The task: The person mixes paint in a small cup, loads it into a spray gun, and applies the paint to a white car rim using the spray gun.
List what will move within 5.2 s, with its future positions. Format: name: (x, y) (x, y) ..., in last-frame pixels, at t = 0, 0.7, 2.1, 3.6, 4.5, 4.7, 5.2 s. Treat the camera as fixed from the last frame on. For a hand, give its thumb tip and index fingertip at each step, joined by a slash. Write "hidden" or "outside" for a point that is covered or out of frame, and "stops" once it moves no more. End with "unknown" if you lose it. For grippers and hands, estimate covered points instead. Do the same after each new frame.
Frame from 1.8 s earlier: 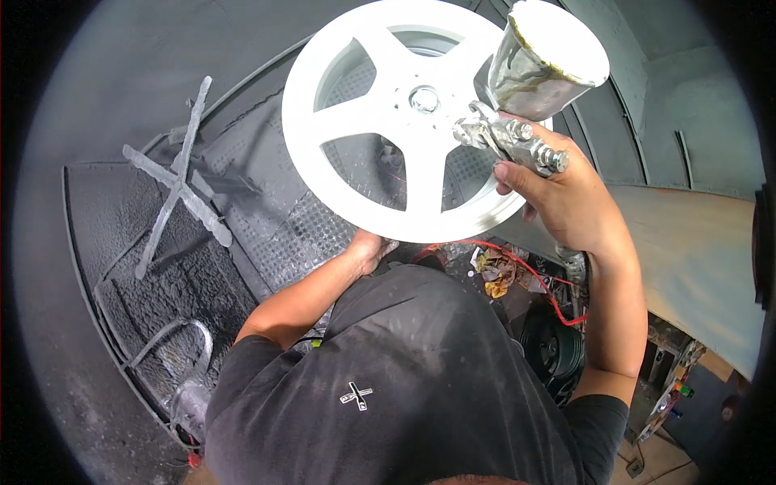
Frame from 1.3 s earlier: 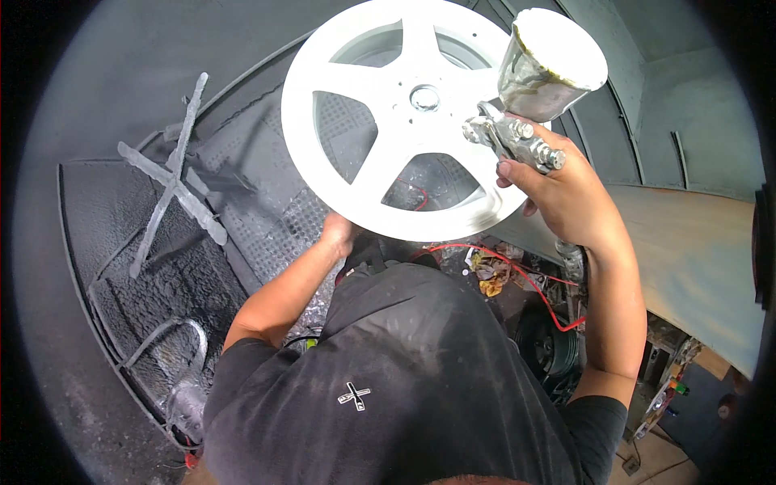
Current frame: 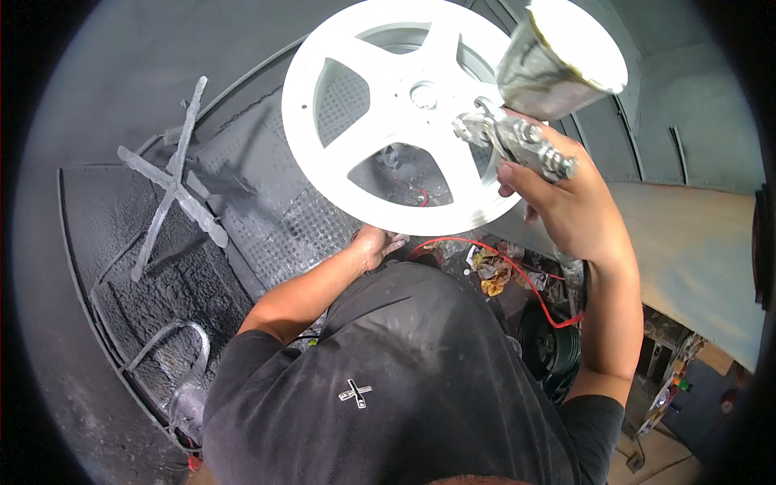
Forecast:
white five-spoke car rim: (418, 112) (423, 153) stops
metal spray gun with paint cup: (531, 115) (573, 250) (405, 464) outside outside outside outside
left hand: (392, 214)/(404, 219) (414, 233)/(418, 228) (457, 462)/(456, 457) (458, 455)/(457, 451) (451, 479)/(450, 477) stops
right hand: (504, 171)/(491, 131) (541, 272)/(546, 247) (418, 440)/(400, 438) outside outside outside outside

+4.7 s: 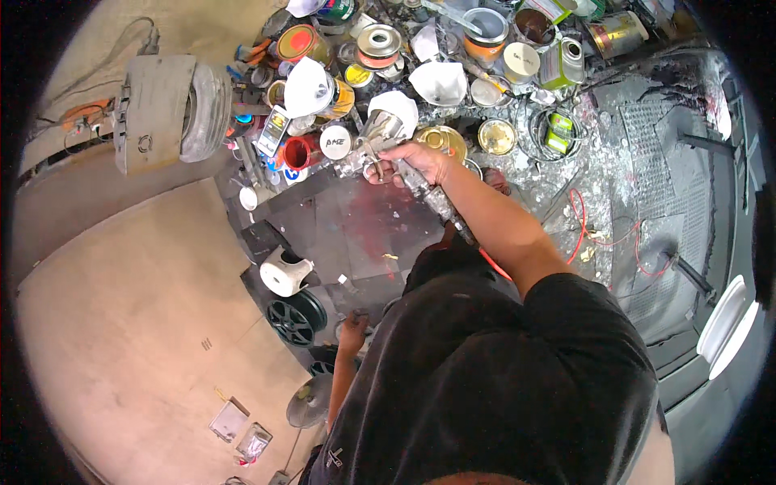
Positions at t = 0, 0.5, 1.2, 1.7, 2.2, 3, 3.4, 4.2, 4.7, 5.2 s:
metal spray gun with paint cup: (377, 145) (363, 135) (505, 142) (736, 181) hidden hidden hidden hidden hidden hidden
small paint mixing cup with stir stick: (250, 198) (250, 198) (250, 198) (250, 198) (250, 198) (250, 198) (250, 198) (254, 191) (280, 211) (456, 238)
left hand: (365, 318)/(364, 312) (394, 320)/(390, 313) (417, 280)/(414, 274) (406, 224)/(403, 223) (417, 320)/(405, 315) (406, 223)/(394, 215) (335, 239)/(329, 235) (273, 190)/(245, 191) (300, 217)/(268, 202) (459, 243)/(448, 193)
right hand: (381, 153)/(368, 163) (378, 142)/(366, 158) (500, 176)/(497, 152) (713, 153)/(709, 151) unknown

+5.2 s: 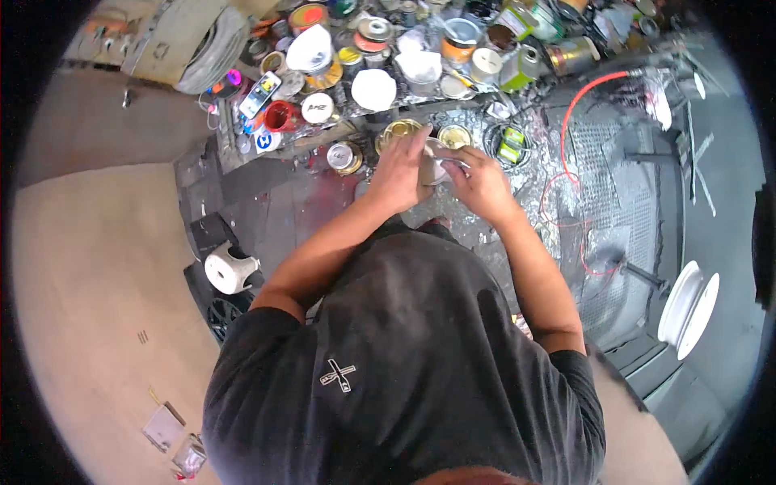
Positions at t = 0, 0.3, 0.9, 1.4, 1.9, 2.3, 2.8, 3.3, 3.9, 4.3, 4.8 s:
small paint mixing cup with stir stick: (433, 162) (482, 184) (493, 199) (444, 202) (436, 216) (479, 231) (545, 272) (623, 255) (692, 196) (721, 150) (726, 108)
white paper paint strainer: (310, 50) (310, 50) (310, 50) (310, 50) (310, 50) (314, 50) (340, 7) (582, 68) (697, 84) (713, 80) (701, 80)
left hand: (430, 185)/(427, 128) (460, 200)/(472, 145) (475, 212)/(495, 158) (431, 227)/(459, 162) (287, 76)/(284, 53) (286, 63)/(281, 51) (300, 38)/(295, 31) (532, 69)/(537, 61) (682, 76)/(682, 69) (703, 74)/(702, 67) (694, 77)/(692, 71)
right hand: (448, 167)/(445, 157) (487, 184)/(489, 178) (465, 221)/(512, 193) (416, 217)/(472, 183) (399, 221)/(471, 204) (438, 232)/(507, 220) (513, 272)/(568, 272) (593, 250)/(635, 259) (675, 193)/(703, 210) (710, 148)/(735, 157) unknown

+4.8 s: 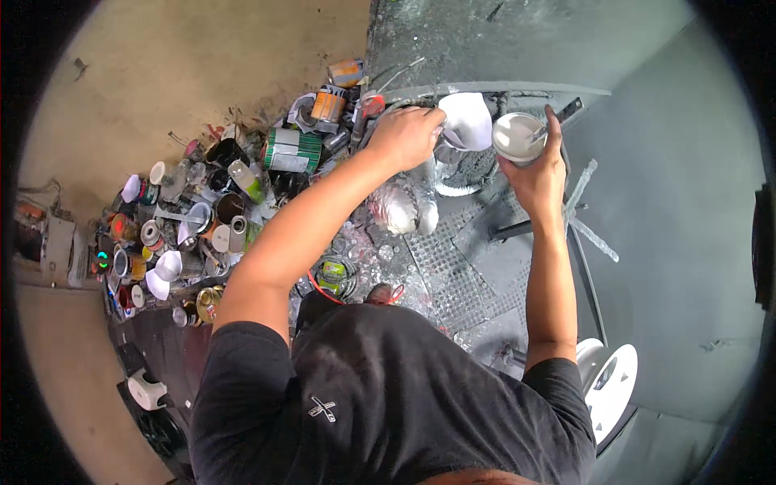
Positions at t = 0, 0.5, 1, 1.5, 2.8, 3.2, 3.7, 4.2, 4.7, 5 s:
small paint mixing cup with stir stick: (519, 138) (508, 118) (510, 111) (514, 138) (283, 303) (239, 358) (159, 367) (131, 354) (112, 333) (107, 325)
left hand: (438, 130)/(436, 120) (433, 137)/(434, 126) (422, 150)/(429, 126) (331, 240)/(331, 231) (89, 250)/(86, 226) (254, 433)/(251, 427) (215, 413)/(214, 410) (215, 426)/(216, 424) (121, 367)/(123, 368) (92, 324)/(93, 323)
right hand: (503, 155)/(552, 107) (503, 138)/(525, 87) (505, 124)/(531, 78) (519, 139)/(559, 107) (284, 320)/(298, 269) (247, 366)/(244, 330) (173, 376)/(150, 348) (144, 363)/(128, 336) (125, 344)/(114, 319) (119, 333)/(109, 312)

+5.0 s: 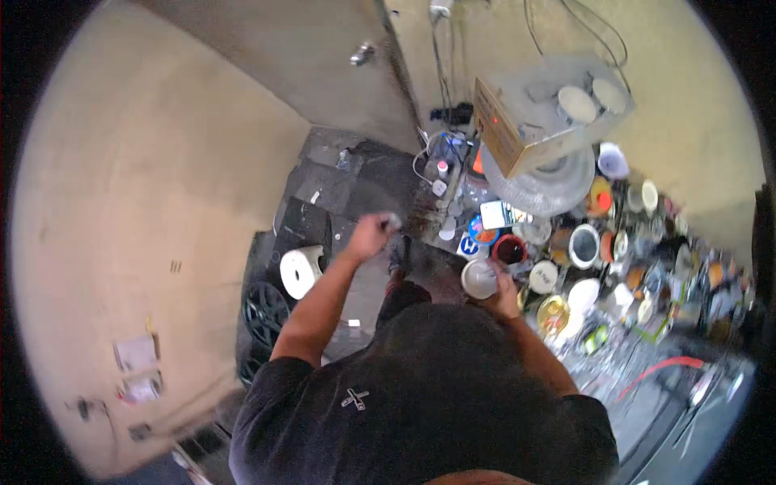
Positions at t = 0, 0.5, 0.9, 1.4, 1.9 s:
small paint mixing cup with stir stick: (480, 279) (427, 257) (416, 232) stops
left hand: (397, 224)/(394, 221) (373, 198)/(376, 193) (291, 254)/(294, 248) (309, 254)/(313, 250) (460, 228)/(469, 220)
right hand: (475, 293)/(490, 260) (416, 271)/(440, 252) (406, 243)/(424, 228) (399, 254)/(418, 238) (351, 337)/(349, 339)

